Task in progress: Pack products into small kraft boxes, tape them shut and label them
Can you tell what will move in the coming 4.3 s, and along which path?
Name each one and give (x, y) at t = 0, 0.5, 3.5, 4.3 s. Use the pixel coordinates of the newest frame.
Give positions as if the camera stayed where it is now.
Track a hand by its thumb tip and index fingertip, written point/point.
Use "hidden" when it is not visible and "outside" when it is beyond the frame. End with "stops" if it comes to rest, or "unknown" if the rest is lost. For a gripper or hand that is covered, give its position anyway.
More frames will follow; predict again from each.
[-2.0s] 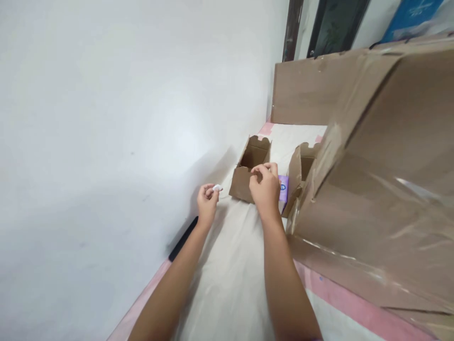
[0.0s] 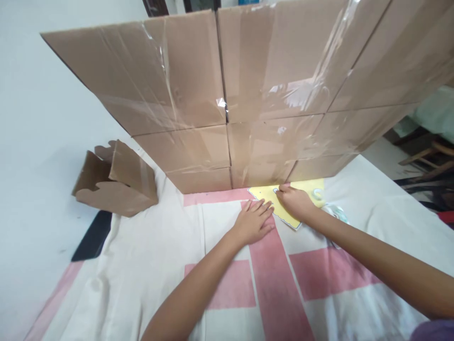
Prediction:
small kraft box: (117, 182) (117, 182) (240, 242) (247, 238)
purple tissue pack: hidden hidden (278, 280) (307, 282)
left hand: (274, 227)/(274, 210) (272, 226)/(275, 212) (219, 284)/(186, 227) (228, 275)/(197, 225)
right hand: (283, 197)/(280, 199) (282, 194)/(275, 189) (278, 335)/(288, 318) (295, 305)/(357, 275)

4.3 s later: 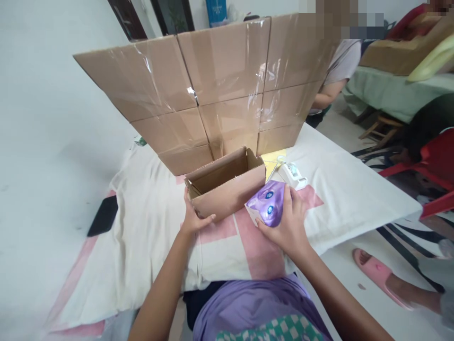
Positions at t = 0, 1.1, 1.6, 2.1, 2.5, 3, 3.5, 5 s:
small kraft box: (226, 188) (239, 201) (247, 199) (240, 195) (237, 197) (240, 195) (231, 197) (235, 198)
purple tissue pack: (267, 205) (252, 173) (243, 167) (228, 193) (230, 197) (230, 197) (230, 197) hidden
left hand: (215, 214)/(188, 187) (223, 227)/(199, 189) (225, 234)/(201, 192) (225, 230)/(199, 189) (224, 232)/(198, 191) (211, 234)/(210, 197) (199, 209)/(186, 185) (243, 213)/(239, 192)
right hand: (258, 217)/(287, 183) (252, 124)/(251, 137) (222, 160)/(232, 165) (215, 196)/(235, 186) (236, 178)/(238, 179) (270, 196)/(261, 186) (266, 199)/(273, 176) (281, 191)/(275, 184)

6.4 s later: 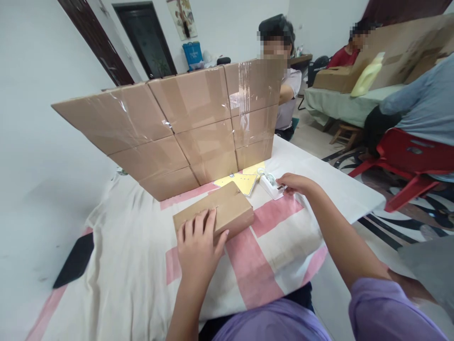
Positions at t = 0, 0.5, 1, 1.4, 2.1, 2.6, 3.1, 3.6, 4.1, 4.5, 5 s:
small kraft box: (215, 215) (214, 217) (214, 215) (215, 214) (216, 214) (215, 213) (215, 215) (215, 215) (215, 216) (215, 217) (224, 216)
left hand: (221, 228)/(214, 211) (222, 228)/(213, 210) (223, 228)/(214, 210) (223, 228)/(214, 210) (223, 228)/(214, 210) (224, 228)/(213, 209) (224, 228)/(213, 209) (225, 229)/(214, 209) (224, 228)/(214, 209) (222, 228)/(213, 210) (235, 224)/(229, 209)
right hand: (273, 183)/(279, 187) (276, 184)/(277, 184) (275, 184)/(279, 186) (279, 187)/(280, 189) (278, 188)/(285, 195) (282, 183)/(283, 195) (276, 190)/(280, 196) (278, 192)/(280, 195) (278, 194)/(279, 195) (276, 190)/(276, 195) (271, 202)/(268, 211)

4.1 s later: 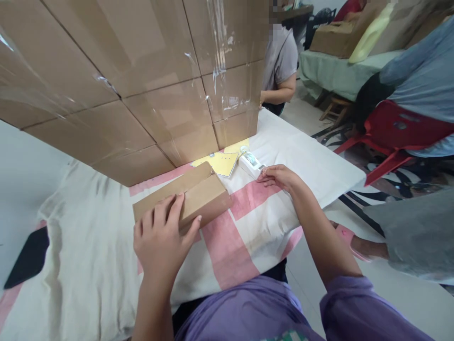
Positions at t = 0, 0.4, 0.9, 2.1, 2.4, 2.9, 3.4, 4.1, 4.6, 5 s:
small kraft box: (183, 203) (182, 204) (194, 202) (185, 205) (191, 202) (192, 197) (192, 199) (175, 207) stops
strip of clear tape: hidden hidden (244, 190) (193, 192) (176, 196) stops
left hand: (195, 215)/(180, 195) (192, 215)/(180, 196) (205, 210)/(200, 193) (179, 210)/(184, 214) (177, 197)/(180, 182) (179, 193)/(185, 176) (184, 189)/(185, 177) (159, 203)/(160, 191) (160, 205)/(159, 189) (159, 207)/(158, 191)
right hand: (260, 174)/(261, 175) (259, 170)/(258, 175) (245, 185)/(244, 195) (206, 188)/(194, 177) (210, 187)/(200, 176) (209, 185)/(201, 175) (210, 185)/(202, 175) (214, 154)/(218, 156) (218, 152)/(219, 156) (219, 157)/(219, 160)

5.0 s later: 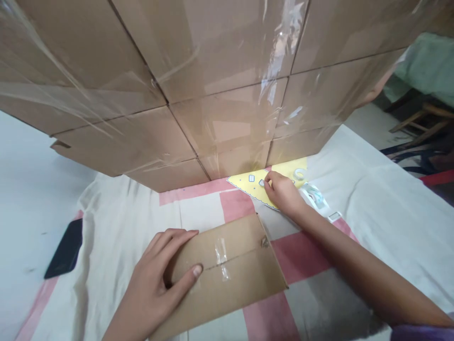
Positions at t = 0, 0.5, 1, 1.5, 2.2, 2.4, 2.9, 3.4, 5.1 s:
small kraft box: (216, 275) (218, 276) (215, 283) (216, 274) (219, 275) (221, 276) (218, 274) (219, 278) (247, 275)
small blue-edged label: (262, 183) (273, 231) (276, 241) (282, 225) (281, 224) (280, 244) (271, 245) (270, 253) (255, 251)
small blue-edged label: hidden (272, 241) (270, 242) (275, 221) (260, 187) stops
left hand: (196, 263)/(197, 236) (187, 267)/(188, 243) (185, 264)/(184, 247) (188, 263)/(187, 245) (190, 266)/(194, 240) (190, 265)/(192, 242) (190, 269)/(189, 244) (191, 269)/(186, 244) (252, 253)/(260, 251)
right hand: (268, 183)/(266, 186) (276, 229)/(276, 221) (275, 244)/(269, 235) (279, 217)/(281, 222) (281, 217)/(278, 211) (279, 244)/(273, 232) (272, 243)/(280, 247) (275, 254)/(284, 273) (269, 300)/(244, 261)

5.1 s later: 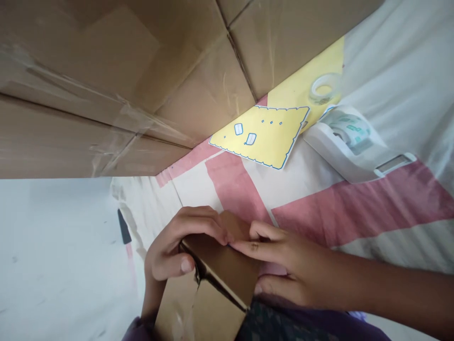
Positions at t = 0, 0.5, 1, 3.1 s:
small kraft box: (209, 284) (209, 276) (197, 299) hidden
left hand: (194, 276)/(231, 249) (194, 274)/(233, 247) (200, 268)/(229, 250) (94, 160)/(81, 165)
right hand: (253, 294)/(224, 249) (251, 286)/(226, 245) (253, 283)/(227, 235) (84, 220)/(50, 224)

